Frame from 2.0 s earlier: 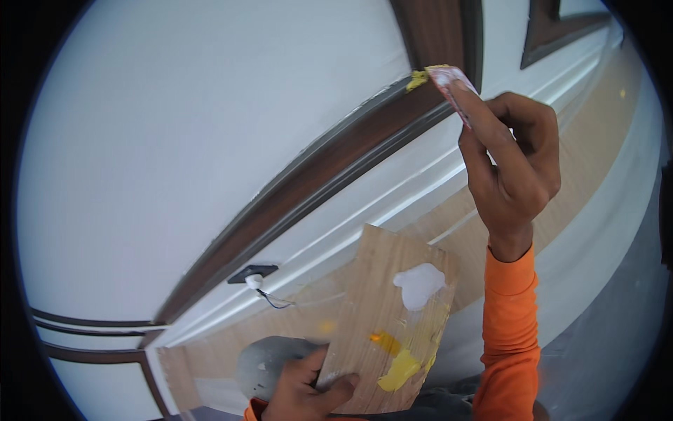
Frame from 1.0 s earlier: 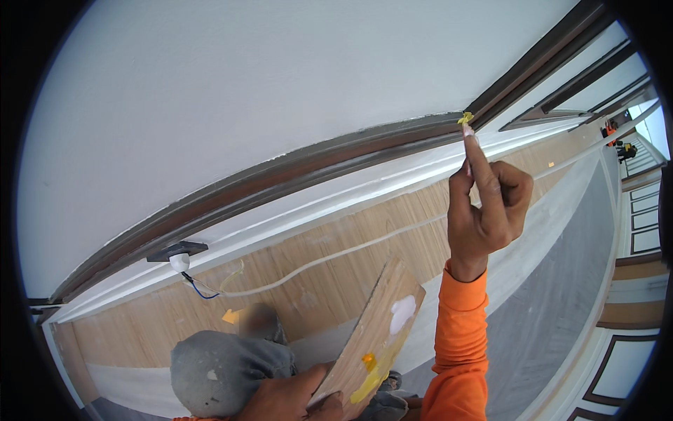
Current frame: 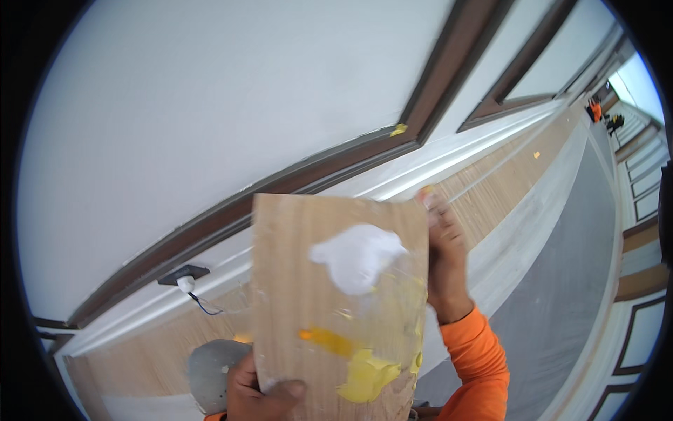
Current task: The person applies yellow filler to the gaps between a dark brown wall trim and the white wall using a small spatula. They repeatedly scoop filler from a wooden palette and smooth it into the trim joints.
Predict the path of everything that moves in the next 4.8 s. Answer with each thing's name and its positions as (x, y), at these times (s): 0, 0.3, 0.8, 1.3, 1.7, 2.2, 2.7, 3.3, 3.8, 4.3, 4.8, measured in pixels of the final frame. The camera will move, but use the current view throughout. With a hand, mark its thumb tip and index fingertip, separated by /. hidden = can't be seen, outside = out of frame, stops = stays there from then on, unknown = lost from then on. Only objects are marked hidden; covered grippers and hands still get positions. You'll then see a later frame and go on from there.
wooden palette board with filler: (339, 305) (193, 295) (197, 317) (267, 304) (348, 339) (360, 338) (363, 339) (327, 333) (331, 337) (337, 339) (343, 341)
small red and white card spatula: (425, 198) (294, 281) (251, 300) hidden hidden hidden hidden hidden hidden hidden hidden
left hand: (297, 382)/(293, 348) (198, 360)/(205, 314) (196, 363)/(213, 315) (235, 373)/(238, 330) (324, 379)/(329, 353) (328, 384)/(335, 361) (330, 383)/(338, 362) (304, 367)/(306, 346) (304, 375)/(307, 354) unknown
right hand: (425, 216)/(425, 196) (308, 292)/(304, 283) (270, 345)/(285, 341) (427, 180)/(412, 142) (454, 141)/(405, 116) (457, 138)/(403, 119) (443, 169)/(434, 132) (408, 165)/(402, 128) (392, 169)/(396, 129) (374, 182)/(388, 132) (438, 182)/(429, 143)

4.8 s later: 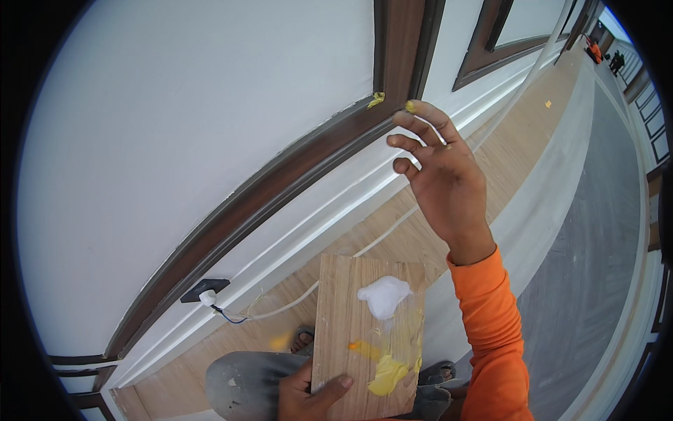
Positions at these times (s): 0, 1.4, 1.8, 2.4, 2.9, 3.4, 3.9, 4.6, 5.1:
wooden palette board with filler: (370, 337) (352, 333) (377, 346) (355, 354) (372, 346) (364, 344) (380, 345) (365, 343) (359, 342)
left hand: (342, 379)/(347, 359) (342, 367)/(333, 346) (358, 386)/(366, 369) (333, 396)/(338, 373) (356, 391)/(356, 373) (341, 391)/(344, 367) (364, 391)/(364, 376) (342, 390)/(348, 369) (335, 390)/(341, 365)
right hand: (434, 148)/(415, 109) (398, 145)/(386, 98) (403, 146)/(377, 103) (432, 110)/(367, 95) (424, 91)/(364, 99) (413, 102)/(362, 101) (419, 98)/(371, 100) (420, 97)/(368, 105) (432, 101)/(375, 96)

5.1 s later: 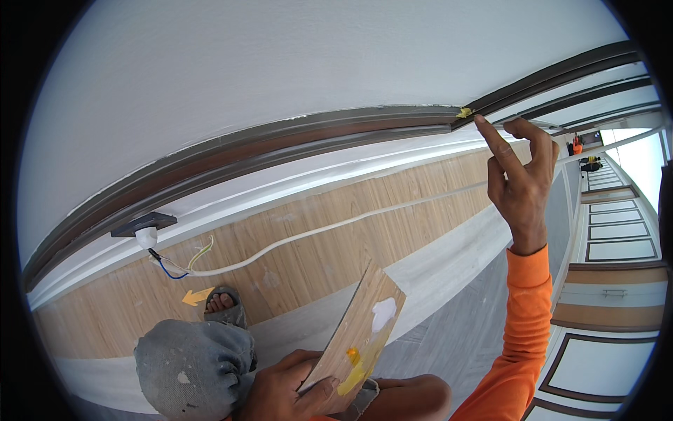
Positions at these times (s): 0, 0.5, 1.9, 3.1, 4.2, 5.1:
wooden palette board with filler: (356, 339) (356, 339) (369, 320) (359, 306) (324, 267) (328, 300)
small red and white card spatula: hidden hidden hidden hidden (480, 182) (456, 124)
left hand: (325, 386)/(331, 359) (326, 387)/(331, 361) (335, 370)/(333, 345) (328, 353)/(325, 328) (285, 382)/(252, 309) (305, 350)/(305, 321)
right hand: (507, 153)/(481, 120) (499, 144)/(469, 113) (466, 314)/(469, 302) (399, 307)/(400, 293) (483, 197)/(476, 183) (441, 138)/(463, 128)

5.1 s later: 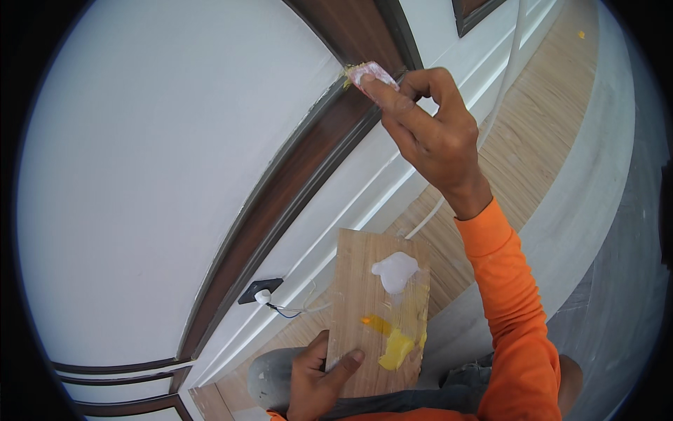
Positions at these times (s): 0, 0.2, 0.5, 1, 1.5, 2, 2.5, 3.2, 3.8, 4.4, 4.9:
wooden palette board with filler: (381, 314) (382, 313) (384, 314) (384, 316) (390, 317) (386, 321) (389, 327) (401, 322) (391, 324) stops
small red and white card spatula: (373, 80) (375, 83) (380, 87) (372, 102) (363, 98) (362, 79) (390, 85) (383, 89) (360, 111) (366, 101) (375, 90)
left hand: (355, 363)/(360, 337) (356, 356)/(361, 335) (359, 358)/(362, 334) (357, 360)/(362, 333) (372, 358)/(370, 340) (360, 365)/(367, 339) (358, 371)/(370, 342) (374, 363)/(382, 334) (371, 360)/(367, 340) stops
right hand: (390, 100)/(368, 81) (398, 105)/(379, 81) (386, 99)/(379, 75) (380, 115)/(365, 89) (374, 104)/(358, 83) (376, 91)/(356, 72) (399, 97)/(394, 75) (389, 102)/(389, 90) (367, 122)/(370, 108) (371, 109)/(375, 98) (379, 103)/(377, 88)

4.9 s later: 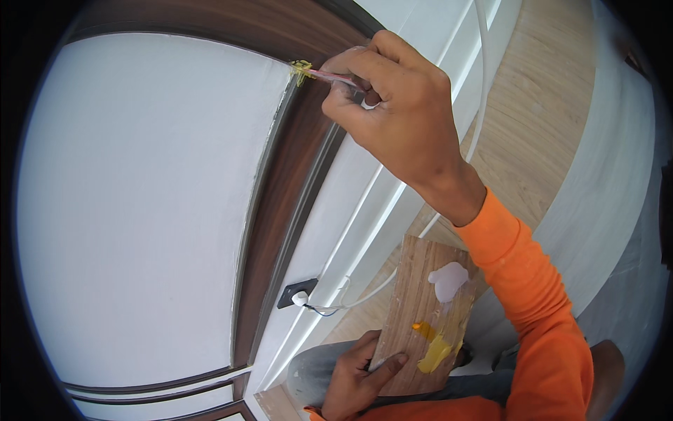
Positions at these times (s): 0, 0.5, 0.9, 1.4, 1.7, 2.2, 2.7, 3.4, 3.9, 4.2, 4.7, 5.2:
wooden palette board with filler: (424, 315) (425, 319) (456, 319) (429, 319) (417, 310) (437, 315) (430, 321) (436, 317) (431, 322) (434, 339) (433, 343) (425, 343)
small red and white card spatula: (332, 78) (453, 15) (656, 269) (570, 342) (563, 284) (603, 320) (568, 325) (614, 236) (363, 41) (366, 9) (343, 13) (341, 25)
left hand: (399, 356)/(398, 335) (383, 373)/(397, 340) (397, 380)/(411, 327) (377, 385)/(386, 326) (367, 382)/(378, 320) (394, 387)/(401, 324) (390, 381)/(400, 324) (404, 374)/(407, 327) (393, 373)/(412, 348) (400, 379)/(416, 355) (396, 387)/(411, 365) (389, 394)/(402, 363)
right hand: (342, 89)/(332, 75) (480, 11)/(432, 6) (648, 305)/(659, 236) (563, 325)/(554, 345) (571, 275)/(550, 273) (627, 327)/(615, 310) (604, 338)/(571, 320) (649, 258)/(607, 215) (372, 1)/outside (366, 8)/outside (344, 10)/outside (342, 25)/(353, 4)

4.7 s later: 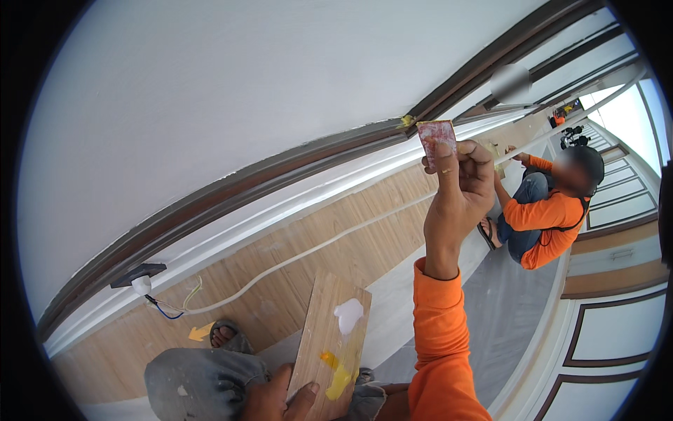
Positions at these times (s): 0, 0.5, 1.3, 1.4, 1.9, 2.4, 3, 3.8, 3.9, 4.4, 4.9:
wooden palette board with filler: (331, 347) (327, 347) (338, 349) (341, 350) (333, 352) (335, 350) (336, 350) (338, 351) (336, 351) (336, 354) (340, 359)
small red and white card spatula: (437, 143) (427, 141) (424, 135) (426, 136) (438, 141) (425, 139) (428, 142) (425, 139) (426, 137) (425, 138) (464, 156)
left hand: (309, 386)/(305, 369) (306, 393)/(297, 368) (314, 388)/(302, 371) (314, 389)/(302, 372) (308, 393)/(303, 374) (311, 394)/(305, 373) (312, 394)/(306, 370) (315, 397)/(306, 372) (313, 397)/(307, 372) (314, 401)/(312, 380) (318, 397)/(313, 377)
right hand: (444, 148)/(454, 145) (431, 146)/(444, 146) (426, 140)/(442, 142) (425, 140)/(441, 143) (433, 146)/(454, 152) (425, 145)/(438, 144) (428, 146)/(444, 145) (424, 144)/(439, 143) (424, 144)/(440, 143) (424, 144)/(436, 142) (467, 167)/(491, 162)

